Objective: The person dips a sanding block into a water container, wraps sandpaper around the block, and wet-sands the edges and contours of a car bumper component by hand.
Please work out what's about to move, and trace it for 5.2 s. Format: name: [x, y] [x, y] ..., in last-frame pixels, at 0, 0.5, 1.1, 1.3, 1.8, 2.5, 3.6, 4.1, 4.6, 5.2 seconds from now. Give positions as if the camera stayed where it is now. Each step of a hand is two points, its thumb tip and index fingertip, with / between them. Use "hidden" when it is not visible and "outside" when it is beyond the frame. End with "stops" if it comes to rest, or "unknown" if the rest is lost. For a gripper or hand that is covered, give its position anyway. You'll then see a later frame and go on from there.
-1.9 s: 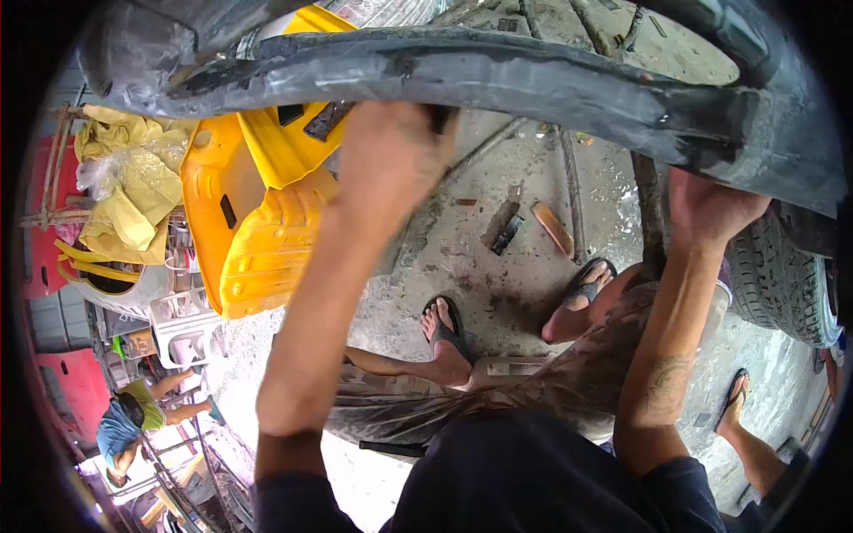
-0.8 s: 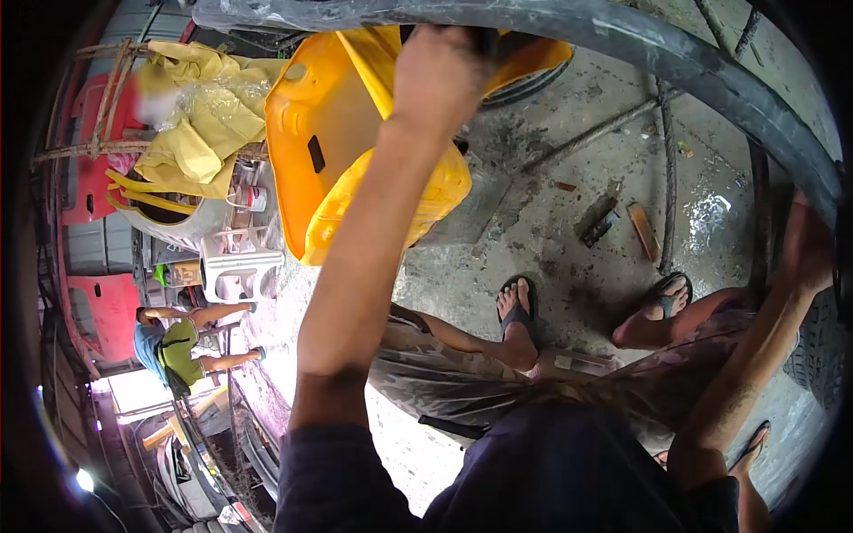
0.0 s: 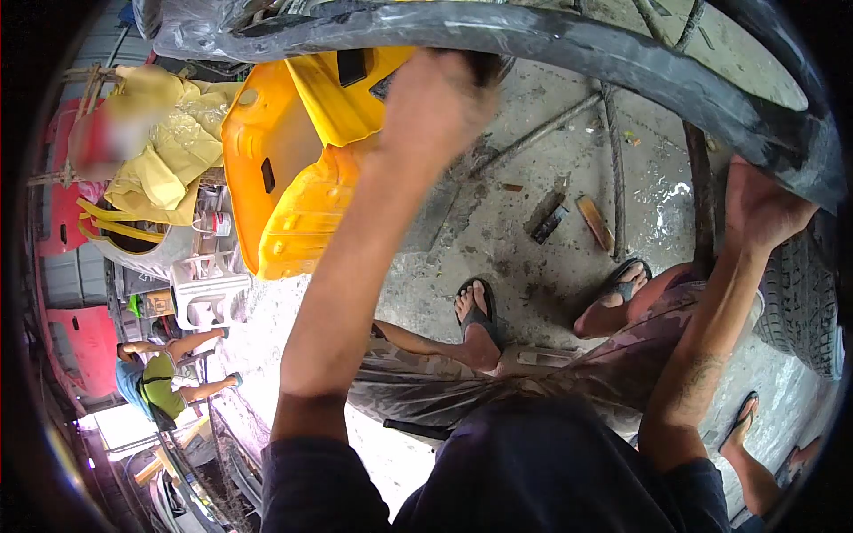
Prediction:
dark grey car bumper: [573, 40] [524, 3] [539, 39] [545, 43] [543, 40] [555, 51] [591, 27] outside outside [647, 2]
black and yellow sanding block: [480, 67] [363, 162] [297, 167] [288, 168] [364, 79] hidden hidden hidden hidden hidden
black sandpaper sheet: [484, 67] [373, 160] [301, 169] [291, 171] [368, 79] hidden hidden hidden hidden hidden
left hand: [507, 72]/[497, 60] [330, 140]/[375, 112] [309, 172]/[316, 155] [286, 163]/[290, 155] [368, 87]/[364, 51] [508, 84]/[511, 59] [596, 106]/[586, 87] [564, 110]/[561, 88] [554, 106]/[541, 100] [506, 93]/[496, 72]
right hand: [828, 195]/[813, 122] [813, 180]/[787, 122] [827, 194]/[785, 119] [822, 190]/[785, 116] [817, 197]/[799, 128] [815, 179]/[792, 122] [812, 182]/[790, 112] [787, 165]/[765, 111] [811, 173]/[782, 106] [777, 166]/[757, 122]

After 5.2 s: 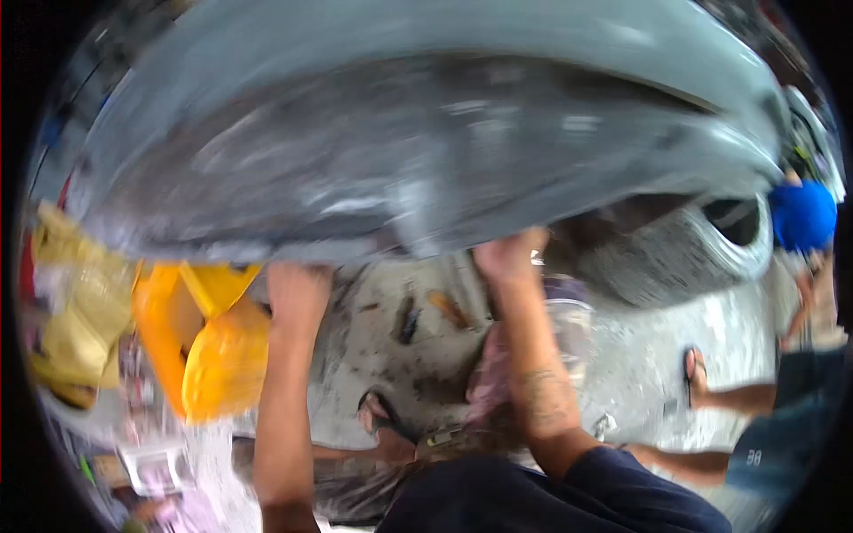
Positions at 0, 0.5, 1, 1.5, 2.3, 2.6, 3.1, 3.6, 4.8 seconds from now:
dark grey car bumper: [373, 140] [345, 146] [379, 141] [364, 61] [344, 58] [321, 53] [295, 69] [319, 69] [314, 90]
black and yellow sanding block: hidden hidden [254, 229] [175, 296] [195, 305] [114, 257] [153, 220] [178, 306] [143, 297]
black sandpaper sheet: hidden hidden [257, 228] [170, 301] [197, 307] [182, 293] [135, 243] hidden [147, 294]
left hand: [309, 249]/[299, 235] [291, 229]/[286, 220] [267, 234]/[267, 227] [183, 308]/[197, 311] [189, 296]/[193, 292] [121, 275]/[116, 261] [173, 239]/[159, 212] [180, 306]/[179, 311] [140, 291]/[137, 286]
right hand: [523, 195]/[498, 171] [572, 185]/[532, 149] [591, 179]/[548, 148] [566, 150]/[533, 110] [579, 137]/[537, 107] [580, 146]/[533, 116] [578, 155]/[526, 118] [577, 150]/[536, 121] [572, 170]/[541, 141]

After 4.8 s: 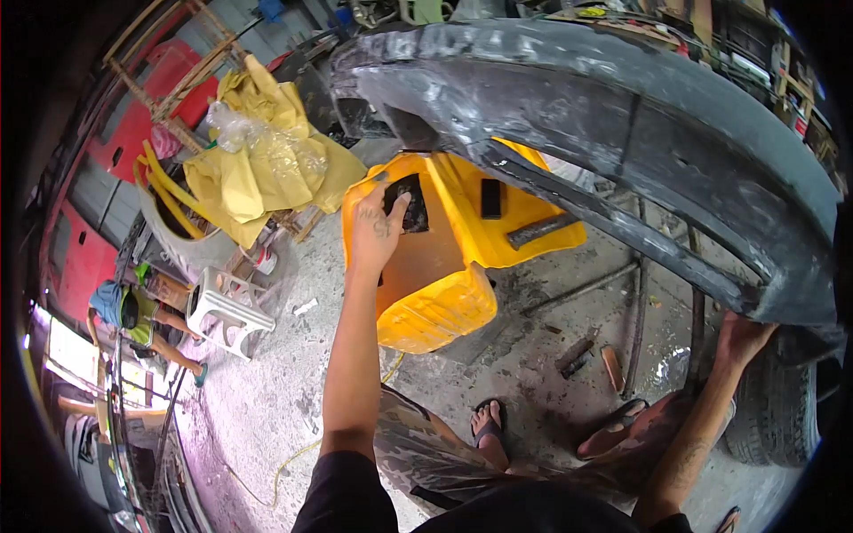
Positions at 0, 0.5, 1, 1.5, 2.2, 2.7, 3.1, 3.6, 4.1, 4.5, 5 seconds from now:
dark grey car bumper: [629, 133] [640, 135] [626, 199] [619, 216] [641, 214] stops
black and yellow sanding block: [400, 203] [376, 204] [411, 225] [465, 260] [505, 316] [527, 375] [530, 382] [519, 365] [533, 360] [542, 353] [519, 362]
black sandpaper sheet: [407, 204] [375, 216] [397, 242] [432, 283] [476, 339] [534, 412] [540, 392] [569, 369] [547, 372] [545, 375] [536, 377]
left hand: [404, 196]/[396, 189] [381, 182]/[383, 184] [509, 202]/[506, 177] [457, 282]/[434, 275] [503, 342]/[483, 337] [525, 386]/[530, 381] [535, 392]/[539, 378] [519, 382]/[509, 354] [531, 357]/[529, 340] [524, 349]/[538, 353] [509, 345]/[516, 349]
right hand: [775, 314]/[767, 282] [774, 319]/[766, 285] [758, 331]/[749, 305] [753, 346]/[745, 316] [758, 348]/[747, 320] [596, 426]/[603, 391] [551, 403]/[545, 383] [584, 378]/[591, 354] [565, 378]/[570, 356] [558, 365]/[561, 351] [552, 363]/[550, 350]

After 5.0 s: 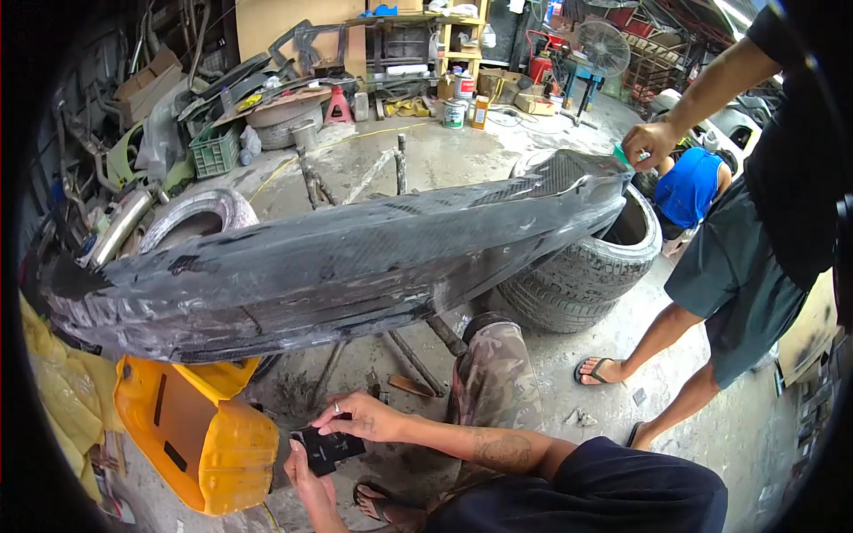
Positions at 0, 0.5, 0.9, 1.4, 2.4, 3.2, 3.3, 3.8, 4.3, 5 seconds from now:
black and yellow sanding block: [315, 446] [304, 450] [308, 443] [316, 441] [311, 447] [303, 450] [305, 453] [318, 450] [317, 443] [295, 447]
black sandpaper sheet: [332, 446] [317, 446] [312, 440] [328, 436] [312, 446] [304, 450] [306, 453] [321, 450] [322, 443] [300, 443]
left hand: [294, 441]/[304, 440] [283, 444]/[298, 447] [301, 440]/[302, 434] [292, 438]/[306, 441] [282, 449]/[280, 422] [276, 452]/[277, 422] [279, 451]/[280, 422] [300, 437]/[302, 424] [289, 443]/[302, 432] [285, 444]/[294, 421]
right hand: [326, 428]/[318, 420] [310, 424]/[315, 412] [317, 422]/[309, 419] [326, 427]/[326, 417] [303, 415]/[313, 416] [298, 421]/[302, 415] [299, 421]/[301, 412] [329, 417]/[327, 419] [316, 441]/[327, 430] [321, 433]/[316, 420]

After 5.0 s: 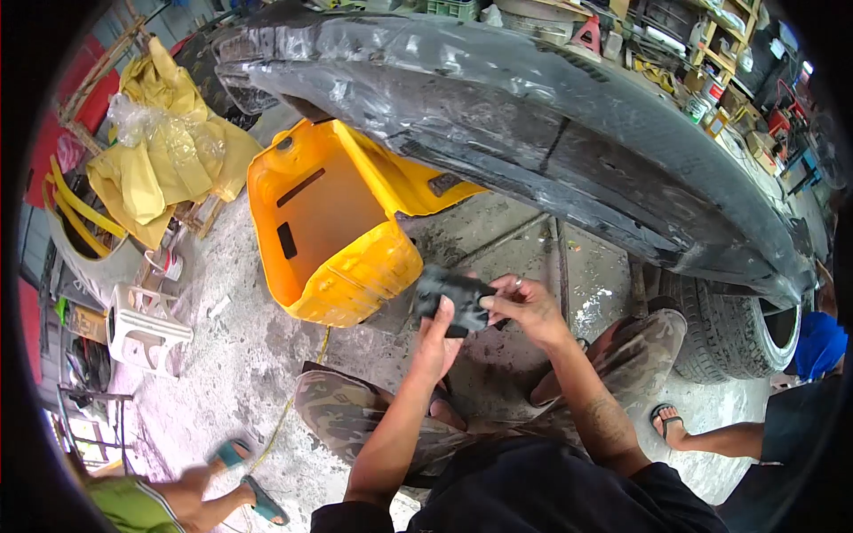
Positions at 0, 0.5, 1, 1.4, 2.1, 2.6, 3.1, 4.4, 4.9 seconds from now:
black and yellow sanding block: [446, 300] [445, 286] [455, 300] [462, 306] [458, 309] [466, 303] [460, 301] [333, 218] [329, 186]
black sandpaper sheet: [454, 300] [460, 304] [462, 307] [466, 312] [460, 311] [468, 305] [461, 302] [336, 218] [330, 185]
left hand: [443, 292]/[462, 275] [426, 286]/[450, 272] [423, 288]/[452, 279] [426, 283]/[452, 283] [453, 295]/[450, 275] [463, 290]/[463, 274] [470, 308]/[457, 296] [339, 226]/[333, 214] [345, 193]/[332, 172]
right hand: [485, 303]/[484, 288] [485, 293]/[481, 273] [477, 291]/[471, 274] [477, 293]/[469, 278] [483, 295]/[471, 292] [490, 293]/[481, 274] [494, 302]/[491, 285] [541, 269]/[540, 247] [523, 269]/[521, 226]

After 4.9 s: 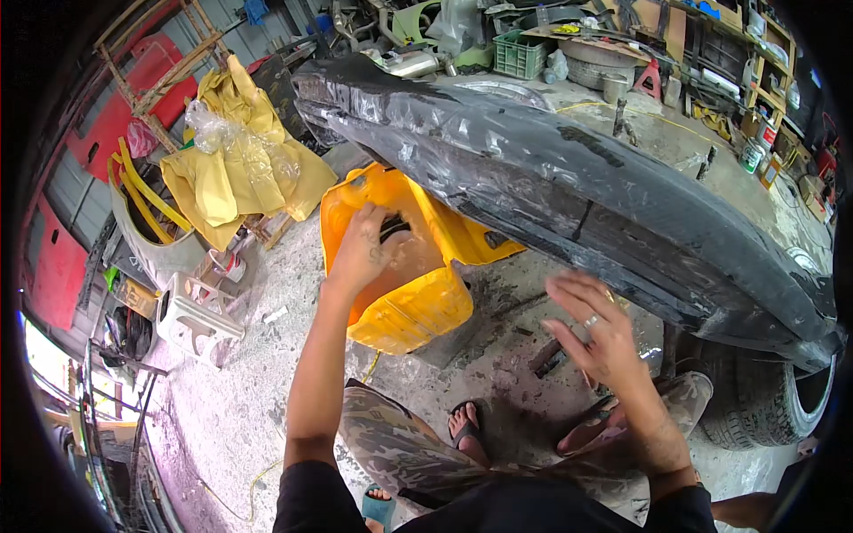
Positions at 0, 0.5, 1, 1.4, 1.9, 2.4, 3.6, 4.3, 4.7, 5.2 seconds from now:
dark grey car bumper: [584, 203] [584, 203] [606, 192] [600, 196] [600, 203] [617, 192] [619, 196] [623, 194] [607, 201] [598, 185]
black and yellow sanding block: [393, 229] [440, 257] [488, 280] [488, 286] [481, 229] [484, 233] [489, 242] [469, 220] [478, 238] [464, 205]
black sandpaper sheet: [395, 228] [443, 255] [493, 279] [495, 286] [483, 226] [486, 230] [491, 240] [470, 218] [480, 234] [465, 202]
left hand: [407, 237]/[397, 217] [463, 267]/[444, 242] [507, 284]/[466, 224] [506, 294]/[478, 236] [497, 225]/[477, 206] [504, 230]/[485, 211] [506, 232]/[485, 217] [484, 215]/[463, 202] [488, 220]/[470, 210] [486, 201]/[462, 186]
right hand: [550, 323]/[551, 285] [493, 280]/[487, 229] [566, 281]/[564, 239] [566, 267]/[560, 236] [564, 268]/[563, 239] [565, 266]/[563, 238] [568, 265]/[567, 238] [569, 265]/[567, 237] [569, 266]/[568, 240] [576, 258]/[576, 231]

